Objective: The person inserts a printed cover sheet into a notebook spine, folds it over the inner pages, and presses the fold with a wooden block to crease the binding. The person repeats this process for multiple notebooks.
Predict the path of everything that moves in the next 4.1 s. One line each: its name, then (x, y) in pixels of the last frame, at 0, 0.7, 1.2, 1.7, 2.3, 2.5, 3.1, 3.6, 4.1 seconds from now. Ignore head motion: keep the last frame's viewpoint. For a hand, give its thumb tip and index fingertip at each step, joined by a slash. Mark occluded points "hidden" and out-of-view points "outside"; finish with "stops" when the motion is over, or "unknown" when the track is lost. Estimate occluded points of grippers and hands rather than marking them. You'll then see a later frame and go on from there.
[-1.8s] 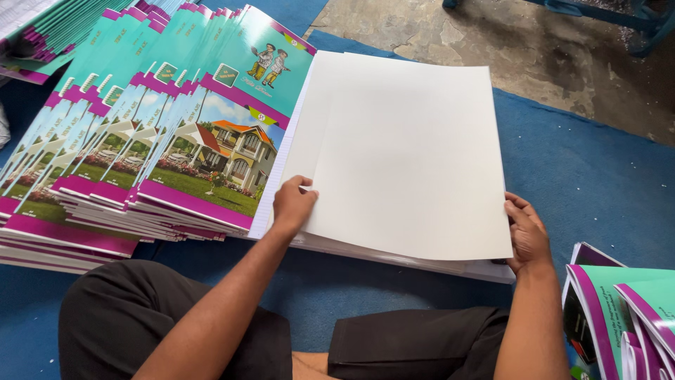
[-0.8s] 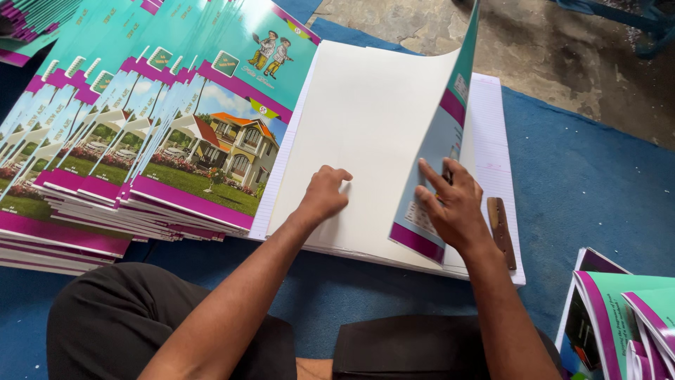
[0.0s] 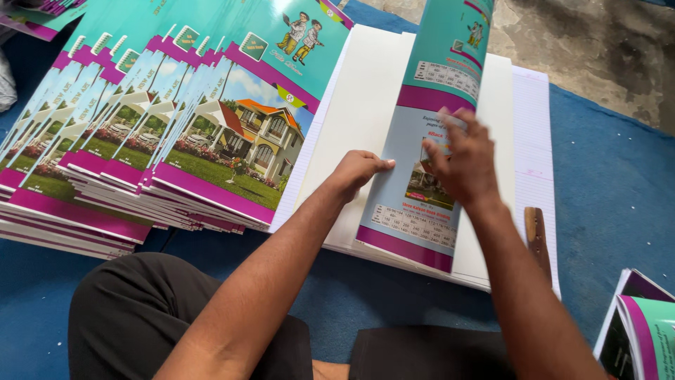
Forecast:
teal and purple notebook cover with inner pages: (432, 132) (428, 137) (424, 137) (422, 137) (425, 138) (424, 140) stops
left hand: (395, 163)/(387, 170) (381, 159)/(352, 141) (367, 159)/(356, 140) (366, 157)/(360, 142) (384, 161)/(385, 156) (397, 179)/(395, 157) (404, 169)/(402, 149) (400, 173)/(403, 150) (395, 174)/(404, 144)
right hand: (426, 146)/(443, 115) (411, 149)/(441, 110) (404, 151)/(434, 114) (399, 153)/(430, 116) (400, 154)/(425, 120) (404, 153)/(423, 121) (408, 153)/(425, 123) (435, 160)/(447, 131) (531, 210)/(550, 200)

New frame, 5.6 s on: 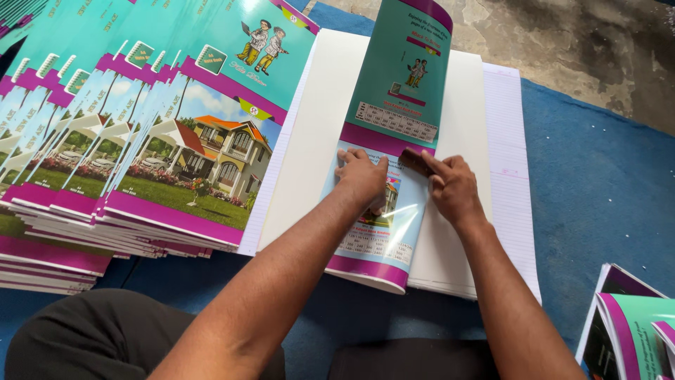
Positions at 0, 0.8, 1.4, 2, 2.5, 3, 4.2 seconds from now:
brown wooden block: (424, 166) (443, 89) (454, 63) (449, 73) (435, 114) (422, 183) (422, 267)
right hand: (433, 178)/(422, 153) (452, 106)/(447, 82) (460, 77)/(462, 59) (455, 90)/(457, 67) (443, 128)/(437, 104) (432, 193)/(419, 170) (434, 272)/(411, 251)

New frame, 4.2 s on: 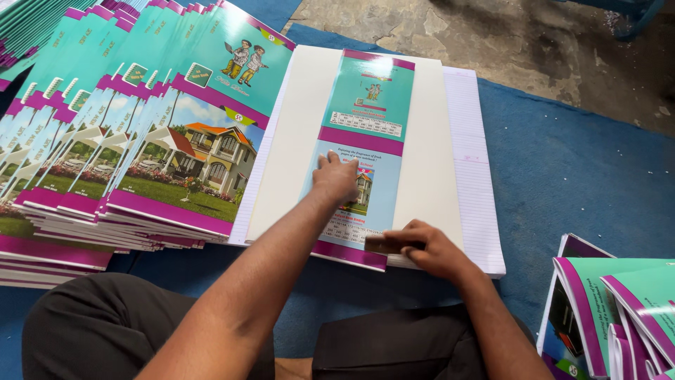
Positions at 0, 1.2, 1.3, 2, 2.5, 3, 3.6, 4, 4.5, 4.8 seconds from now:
teal and purple notebook cover with inner pages: (361, 151) (328, 133) (322, 123) (233, 110) (226, 126) (215, 121) stops
brown wooden block: (392, 244) (478, 231) stops
stack of white cover sheets: (361, 151) (361, 151) (361, 151) (361, 151) (361, 151) (361, 151) (366, 155) (369, 155) (375, 156) (371, 160)
left hand: (353, 198)/(355, 161) (350, 165)/(344, 143) (335, 146)/(328, 126) (196, 114)/(185, 111) (170, 139)/(153, 113) (230, 154)/(227, 140) (272, 183)/(263, 160) (279, 183)/(270, 162) (287, 179)/(279, 161) (292, 179)/(280, 163)
right hand: (407, 253)/(385, 235) (438, 220)/(459, 214) (438, 220)/(463, 214) (434, 220)/(465, 217) (428, 218)/(456, 227) (432, 217)/(451, 226) (432, 215)/(451, 219) (435, 215)/(459, 220) (444, 221)/(467, 225) (460, 216)/(473, 211)

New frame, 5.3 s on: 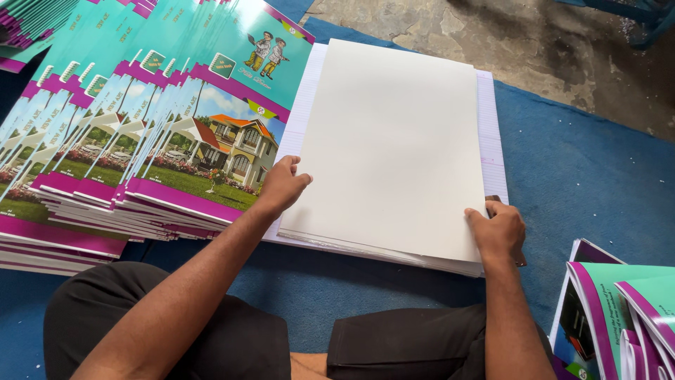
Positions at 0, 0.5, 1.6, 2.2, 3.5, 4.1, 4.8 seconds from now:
teal and purple notebook cover with inner pages: (389, 148) (394, 148) (394, 147) (403, 138) stops
left hand: (309, 177)/(295, 158) (308, 174)/(296, 159) (300, 170)/(290, 161) (304, 174)/(306, 175) (304, 179)/(287, 163) (357, 214)/(362, 210) (410, 213)/(426, 218)
right hand: (470, 213)/(484, 208) (474, 207)/(490, 199) (472, 203)/(473, 195) (471, 200)/(472, 193) (470, 200)/(475, 194) (471, 202)/(470, 199) (470, 199)/(469, 196)

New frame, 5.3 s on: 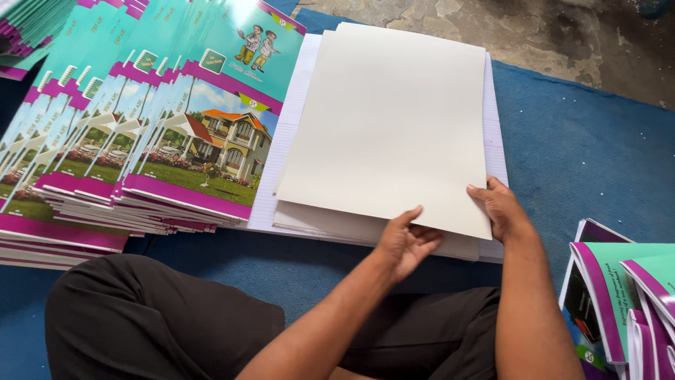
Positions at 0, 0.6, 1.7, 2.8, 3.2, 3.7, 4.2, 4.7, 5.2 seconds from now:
teal and purple notebook cover with inner pages: (397, 125) (412, 127) (424, 130) (374, 111) (371, 115) stops
left hand: (421, 206)/(427, 212) (290, 174)/(297, 175) (319, 163)/(320, 157) (335, 138)/(308, 134) (339, 151)/(313, 134) (322, 141)/(317, 134) (321, 142)/(316, 134) (349, 153)/(350, 144) (349, 169)/(351, 149)
right hand: (467, 186)/(471, 176) (501, 186)/(505, 166) (410, 141)/(441, 117) (368, 129)/(394, 90) (363, 139)/(387, 100) (356, 141)/(382, 104) (355, 141)/(381, 106) stops

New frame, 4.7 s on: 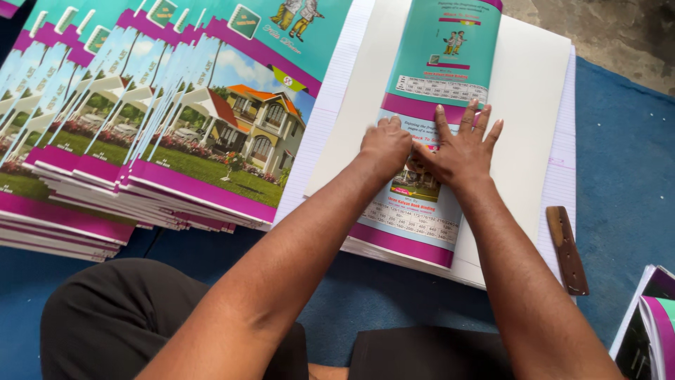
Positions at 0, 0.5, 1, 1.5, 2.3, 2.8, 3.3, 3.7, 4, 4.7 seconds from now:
brown wooden block: (567, 250) (567, 250) (567, 250) (573, 252) (518, 176) (475, 165) (488, 103) (498, 63) (504, 41) (503, 32)
left hand: (399, 157)/(400, 146) (399, 177)/(402, 152) (397, 178)/(418, 137) (399, 176)/(420, 133) (401, 175)/(420, 138) (397, 178)/(418, 137) (406, 169)/(420, 138) (406, 170)/(418, 138) (411, 166)/(420, 133) (405, 168)/(416, 135)
right hand: (412, 144)/(439, 107) (414, 142)/(442, 110) (446, 153)/(454, 130) (536, 220)/(563, 200) (512, 184)/(506, 166) (470, 178)/(463, 153) (481, 121)/(483, 97) (491, 87)/(499, 65) (499, 68)/(507, 45) (498, 58)/(508, 37)

